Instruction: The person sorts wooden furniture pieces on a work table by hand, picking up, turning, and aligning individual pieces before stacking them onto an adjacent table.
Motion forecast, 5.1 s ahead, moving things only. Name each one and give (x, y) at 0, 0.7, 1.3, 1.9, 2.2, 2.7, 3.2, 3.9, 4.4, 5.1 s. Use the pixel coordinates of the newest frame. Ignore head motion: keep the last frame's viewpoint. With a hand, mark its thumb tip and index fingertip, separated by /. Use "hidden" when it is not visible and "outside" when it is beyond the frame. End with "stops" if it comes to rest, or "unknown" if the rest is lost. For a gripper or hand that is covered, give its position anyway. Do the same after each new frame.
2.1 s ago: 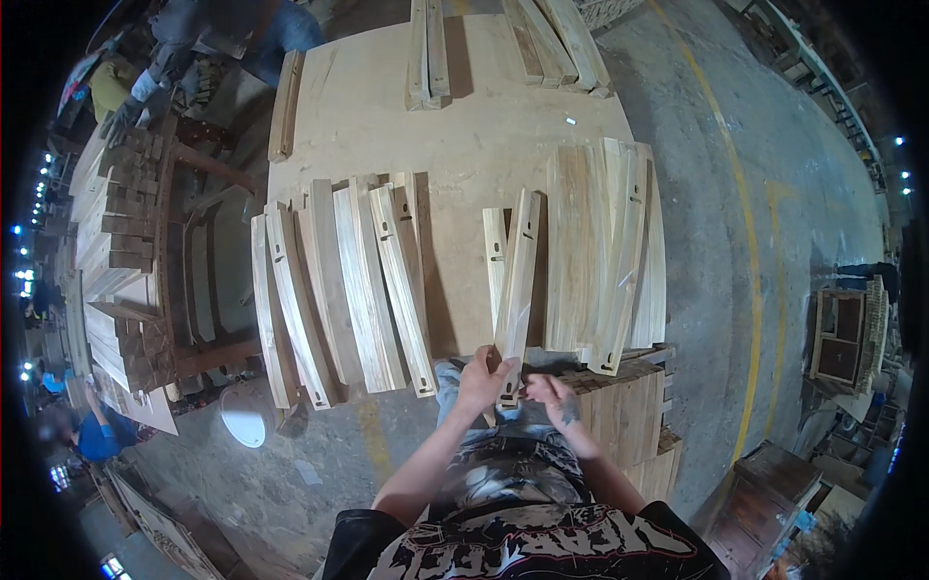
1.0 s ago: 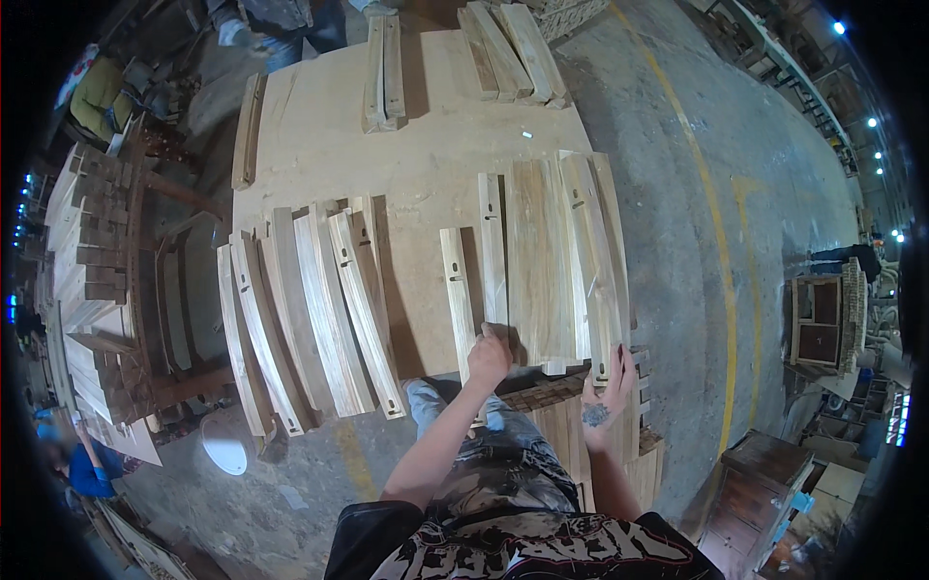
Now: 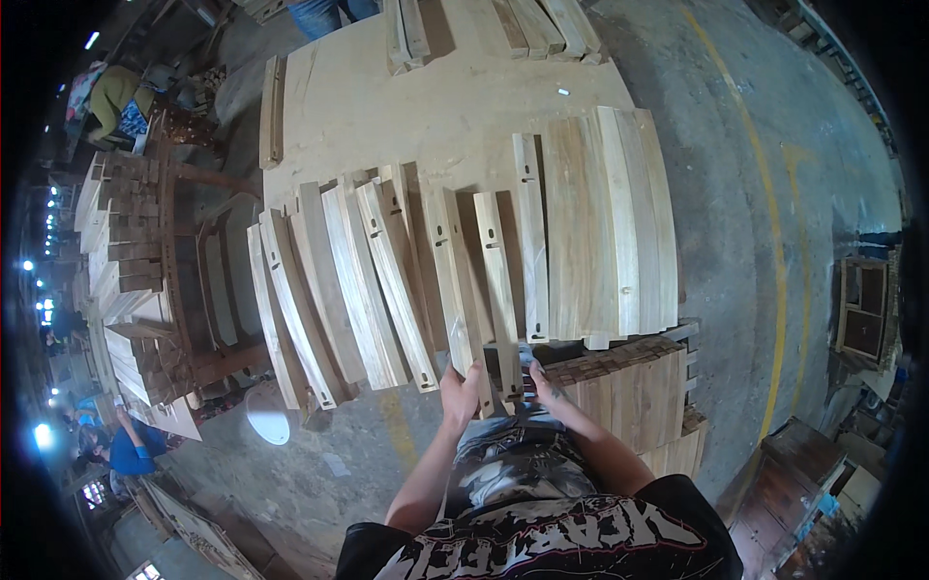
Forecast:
cream slotted wooden leg: (498, 290) (497, 288) (497, 290) (482, 292) (492, 290) (492, 283) (481, 265) (299, 357) (174, 408) (129, 339)
light tan slotted wooden leg: (456, 293) (462, 293) (462, 296) (465, 299) (461, 297) (474, 292) (465, 270) (288, 370) (164, 431) (120, 359)
left hand: (478, 366)/(468, 356) (484, 369)/(467, 366) (454, 362)/(485, 371) (462, 360)/(491, 360) (460, 373)/(483, 375) (503, 367)/(499, 363) (508, 369)/(501, 370) (350, 440)/(313, 401) (176, 433)/(169, 433) (122, 342)/(124, 356)
right hand: (530, 363)/(519, 369) (527, 372)/(532, 364) (533, 366)/(515, 374) (521, 366)/(511, 368) (534, 373)/(527, 375) (514, 380)/(529, 358) (467, 305)/(492, 260) (367, 351)/(362, 301) (546, 306)/(548, 288) (494, 360)/(498, 346)

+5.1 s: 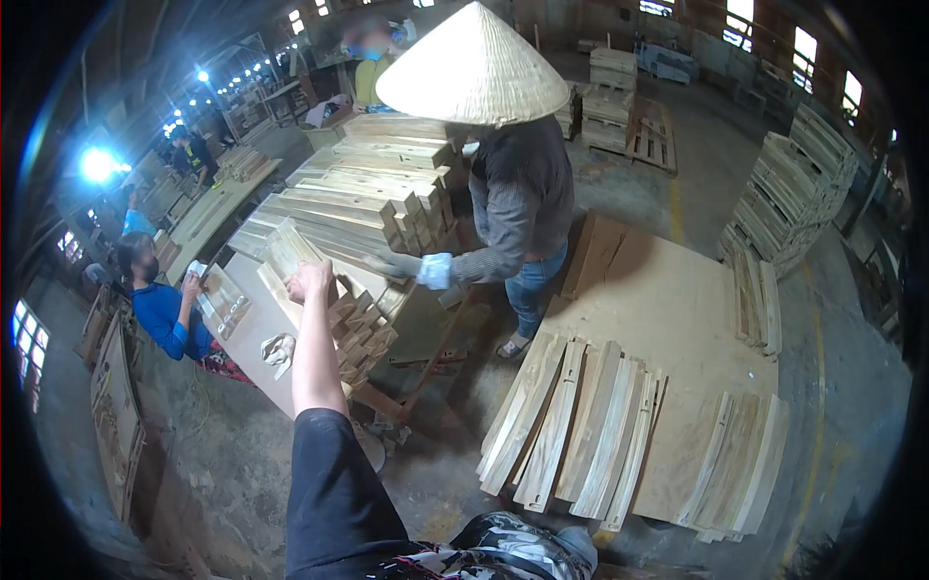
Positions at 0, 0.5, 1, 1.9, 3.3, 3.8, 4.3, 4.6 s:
brownish slotted wooden leg: (721, 461) (721, 461) (721, 461) (721, 461) (709, 464) (700, 505) (672, 464) (655, 480)
left hand: (322, 265)/(302, 273) (323, 243)/(308, 259) (511, 395)/(504, 380) (688, 514)/(679, 481) (663, 543)/(649, 542) (667, 484)/(692, 466) (672, 485)/(648, 493) (635, 489)/(624, 475)
right hand: (622, 534)/(626, 526) outside/(599, 579) (642, 570)/(643, 567) (723, 536)/(720, 531) (704, 495)/(682, 493) (701, 534)/(676, 548) (646, 531)/(643, 520) (627, 540)/(618, 553)

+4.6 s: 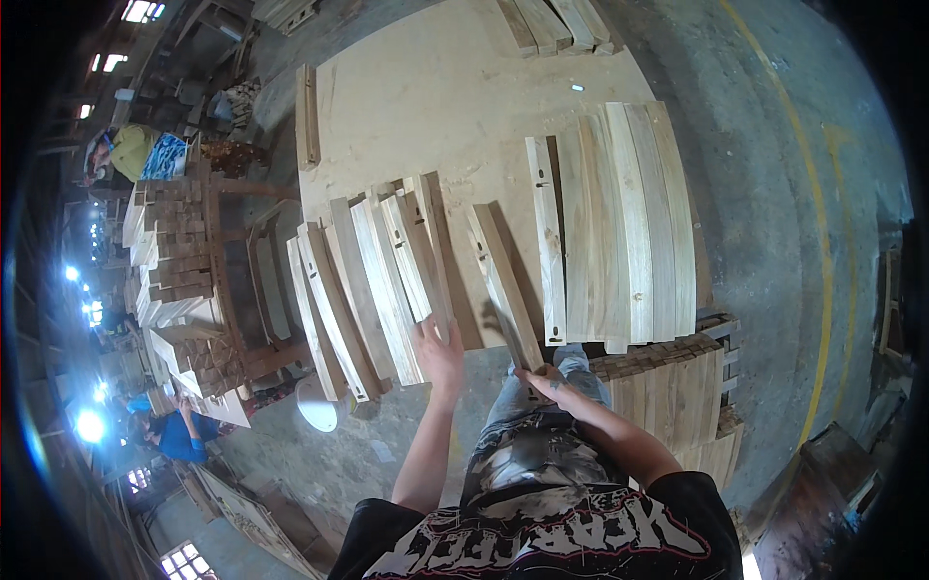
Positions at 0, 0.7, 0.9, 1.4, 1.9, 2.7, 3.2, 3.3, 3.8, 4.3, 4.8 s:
striped-grain slotted wooden leg: (415, 281) (415, 281) (414, 282) (416, 283) (417, 283) (476, 289) stops
left hand: (462, 326)/(436, 318) (446, 352)/(415, 330) (458, 349)/(423, 333) (466, 355)/(433, 329) (454, 374)/(420, 339) (497, 365)/(472, 351) (452, 349)/(449, 321) (463, 347)/(452, 315) (478, 343)/(457, 309) (445, 340)/(410, 318) (439, 381)/(419, 343)
right hand: (516, 372)/(527, 383) (522, 363)/(523, 362) (523, 362)/(524, 364) (522, 360)/(524, 363) (524, 360)/(524, 363) (529, 359)/(531, 363) (530, 359)/(529, 367) (529, 360)/(528, 367) (526, 361)/(530, 364) stops

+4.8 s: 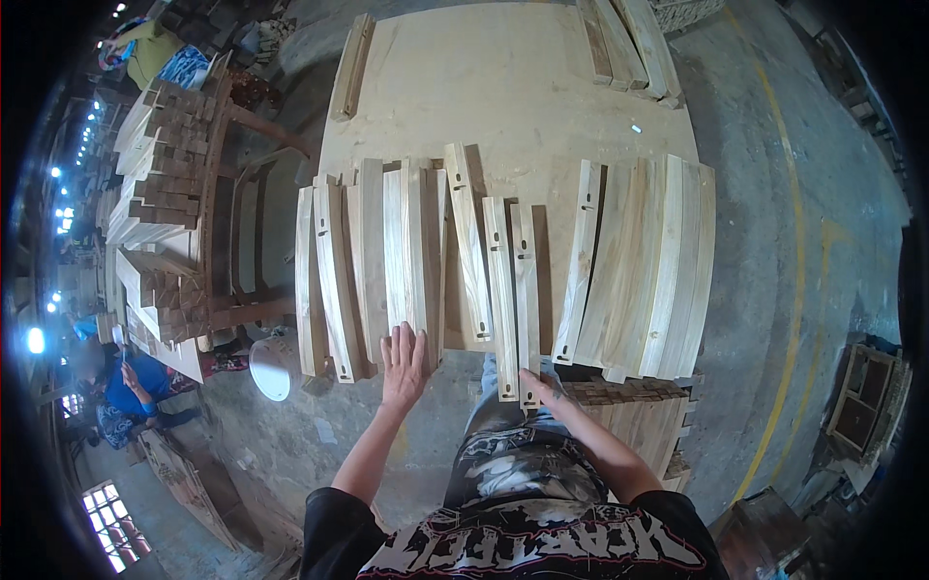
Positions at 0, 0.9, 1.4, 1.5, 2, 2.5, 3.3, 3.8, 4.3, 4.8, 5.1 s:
brownish slotted wooden leg: (527, 302) (527, 304) (535, 305) (543, 302) (555, 303) (535, 301) (539, 297) (539, 296) (528, 289) stops
beige curved wooden leg: (415, 261) (440, 263) (432, 243) (434, 240) (349, 242) (353, 253) stops
whitish curved wooden leg: (395, 264) (395, 264) (395, 264) (395, 264) (395, 264) (395, 264) (394, 254) (400, 266) (456, 307) (473, 325) (505, 322)
left hand: (428, 376)/(419, 332) (453, 356)/(429, 335) (417, 335)/(401, 324) (430, 329)/(418, 322) (362, 308)/(351, 314) (395, 321)/(375, 300) (417, 329)/(390, 296) (408, 318)/(435, 311) (473, 353)/(499, 371) (441, 324)/(447, 286) (432, 342)/(432, 312)
right hand: (521, 371)/(518, 371) (522, 373)/(520, 372) (527, 375)/(528, 370) (532, 377)/(540, 374) (544, 376)/(556, 374) (540, 377)/(537, 375) (527, 371)/(545, 371) (528, 371)/(550, 372) (496, 337)/(486, 338) (529, 376)/(533, 337) (561, 355)/(577, 330)

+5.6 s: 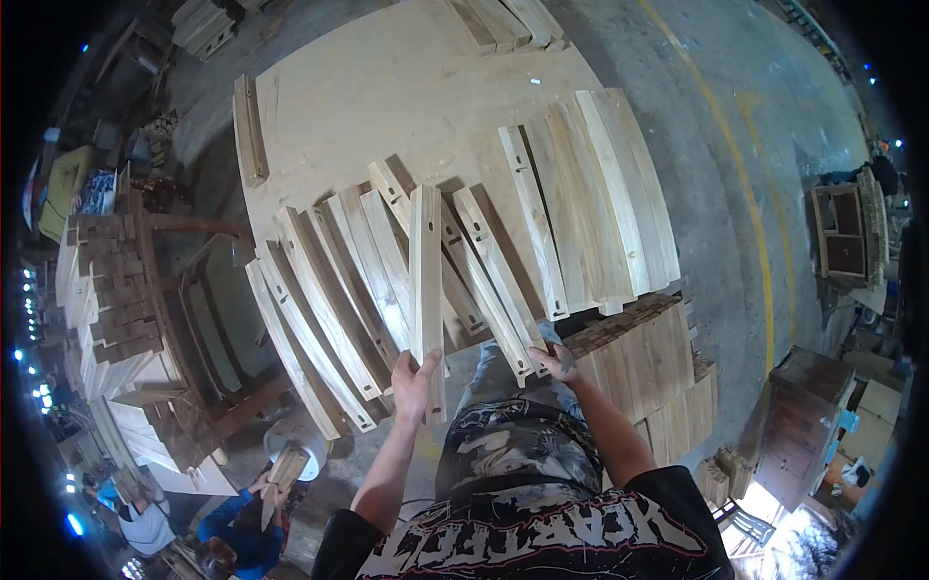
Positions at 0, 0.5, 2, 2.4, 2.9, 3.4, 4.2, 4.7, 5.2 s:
whitish curved wooden leg: (425, 290) (430, 294) (427, 318) (433, 309) (453, 298) (438, 297) (460, 307) (468, 298) (462, 305)
left hand: (435, 354)/(421, 370) (433, 355)/(419, 375) (438, 396)/(419, 405) (456, 377)/(440, 390) (496, 350)/(484, 360) (479, 351)/(468, 360) (477, 369)/(504, 367) (501, 361)/(496, 361) (463, 369)/(491, 367)
right hand: (529, 352)/(529, 347) (546, 358)/(571, 338) (540, 367)/(553, 348) (512, 372)/(500, 379) (546, 359)/(523, 369) (544, 360)/(530, 368) (542, 358)/(524, 367) (523, 376)/(521, 370) (539, 368)/(521, 376)

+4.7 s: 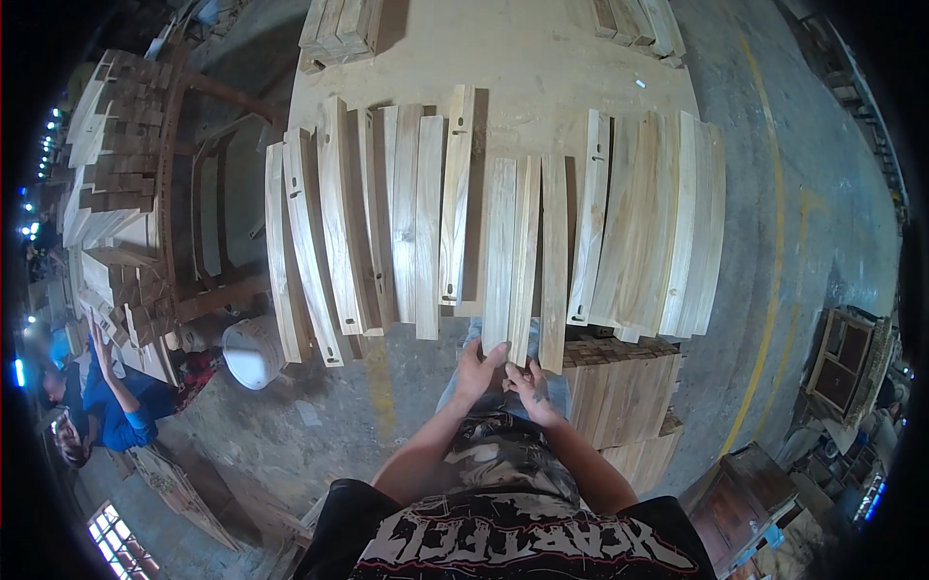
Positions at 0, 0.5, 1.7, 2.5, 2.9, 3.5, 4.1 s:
striped-grain slotted wooden leg: (524, 264) (525, 269) (539, 299) (133, 366) (114, 314) hidden hidden
whitish curved wooden leg: (498, 265) (486, 270) (505, 277) (134, 372) (112, 323) hidden hidden
left hand: (497, 343)/(491, 340) (456, 336)/(483, 345) (501, 335)/(527, 332) (172, 394)/(168, 366) (139, 328)/(128, 342) (236, 290)/(213, 269) (466, 287)/(450, 277)
right hand: (512, 366)/(511, 358) (532, 365)/(509, 365) (558, 246)/(487, 263) (535, 322)/(518, 294) (556, 412)/(553, 410) (519, 449)/(520, 436) (594, 374)/(592, 367)

